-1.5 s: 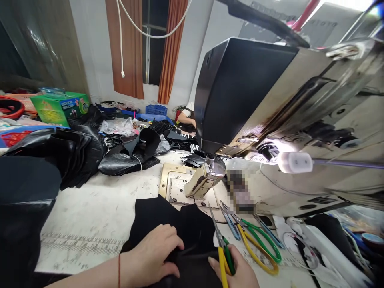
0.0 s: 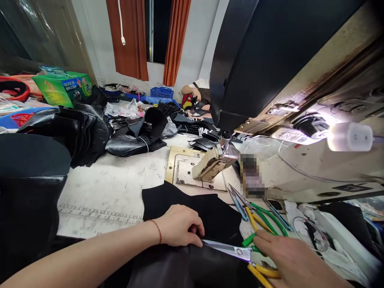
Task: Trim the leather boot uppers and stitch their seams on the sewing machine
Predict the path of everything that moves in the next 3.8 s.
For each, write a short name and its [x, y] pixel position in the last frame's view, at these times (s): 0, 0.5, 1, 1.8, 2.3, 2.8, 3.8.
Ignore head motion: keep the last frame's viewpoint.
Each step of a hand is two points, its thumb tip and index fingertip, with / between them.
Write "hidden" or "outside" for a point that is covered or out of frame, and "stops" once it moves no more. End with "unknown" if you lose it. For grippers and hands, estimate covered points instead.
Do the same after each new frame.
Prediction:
scissors with one yellow and one green handle: [247, 254] [238, 250] [231, 248] [224, 245] [228, 246] [221, 234] [207, 232]
black leather boot upper: [187, 244] [186, 245] [185, 245] [183, 241] [184, 241] [180, 238] [165, 233]
left hand: [202, 249]/[201, 238] [198, 234]/[198, 237] [199, 234]/[199, 236] [200, 233]/[201, 236] [200, 231]/[200, 232] [201, 230]/[198, 230] [191, 204]/[192, 208]
right hand: [264, 260]/[258, 259] [259, 259]/[250, 257] [251, 254]/[245, 254] [247, 255]/[237, 249] [248, 254]/[238, 248] [239, 232]/[231, 232] [225, 233]/[211, 230]

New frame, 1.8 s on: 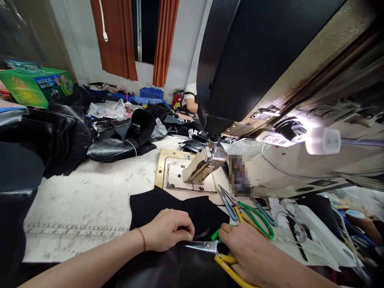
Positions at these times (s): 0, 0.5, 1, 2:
scissors with one yellow and one green handle: [215, 248] [220, 248] [212, 237] [198, 236]
black leather boot upper: [174, 250] [175, 249] [171, 248] [154, 245]
left hand: [191, 239]/[192, 242] [191, 237]/[191, 239] [192, 236]/[189, 237] [181, 212]/[183, 214]
right hand: [237, 257]/[228, 250] [238, 255]/[229, 250] [229, 233]/[221, 235] [216, 236]/[203, 233]

